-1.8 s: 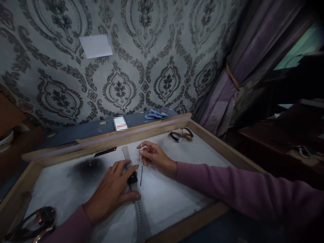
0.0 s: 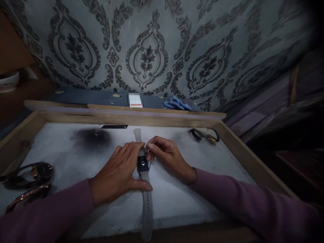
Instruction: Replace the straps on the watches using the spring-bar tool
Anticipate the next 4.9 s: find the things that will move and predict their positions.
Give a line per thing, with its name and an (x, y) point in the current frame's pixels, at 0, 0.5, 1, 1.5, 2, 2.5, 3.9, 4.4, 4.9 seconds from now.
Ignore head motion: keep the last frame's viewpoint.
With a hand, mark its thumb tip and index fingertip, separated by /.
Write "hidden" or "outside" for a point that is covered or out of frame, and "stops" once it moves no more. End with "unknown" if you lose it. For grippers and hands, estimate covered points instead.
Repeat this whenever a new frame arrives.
right hand: (148, 144)/(148, 151) (145, 149)/(148, 152) (147, 148)/(149, 151) (147, 149)/(148, 153) (144, 153)/(147, 158) (145, 150)/(149, 155) stops

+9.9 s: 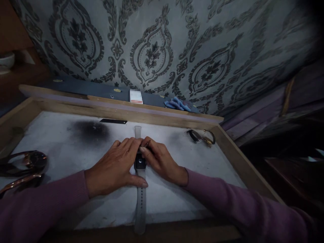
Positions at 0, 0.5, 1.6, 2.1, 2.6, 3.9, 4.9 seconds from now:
black smartwatch with gray strap: (140, 161) (140, 161) (140, 153) (145, 161) (148, 166) (152, 157) (144, 160)
left hand: (147, 181)/(147, 148) (147, 181)/(147, 146) (138, 149)/(135, 129) (150, 147)/(141, 143) (151, 157)/(150, 164) (152, 141)/(141, 149) (140, 165)/(142, 160)

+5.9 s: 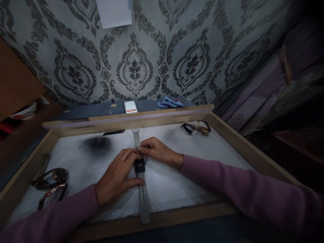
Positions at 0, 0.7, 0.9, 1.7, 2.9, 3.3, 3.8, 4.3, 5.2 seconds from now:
left hand: (147, 181)/(145, 163) (146, 179)/(147, 157) stops
right hand: (136, 149)/(143, 157) (147, 143)/(145, 142) (147, 142)/(147, 139) (144, 145)/(147, 148) (140, 152)/(145, 154) (142, 144)/(144, 153) stops

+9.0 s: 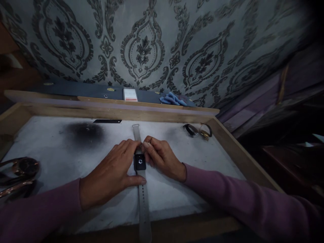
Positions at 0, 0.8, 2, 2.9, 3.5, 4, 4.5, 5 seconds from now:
left hand: (145, 177)/(145, 153) (145, 176)/(146, 153) (146, 177)/(146, 153) (147, 176)/(147, 153) (145, 176)/(146, 152) (149, 177)/(145, 159) stops

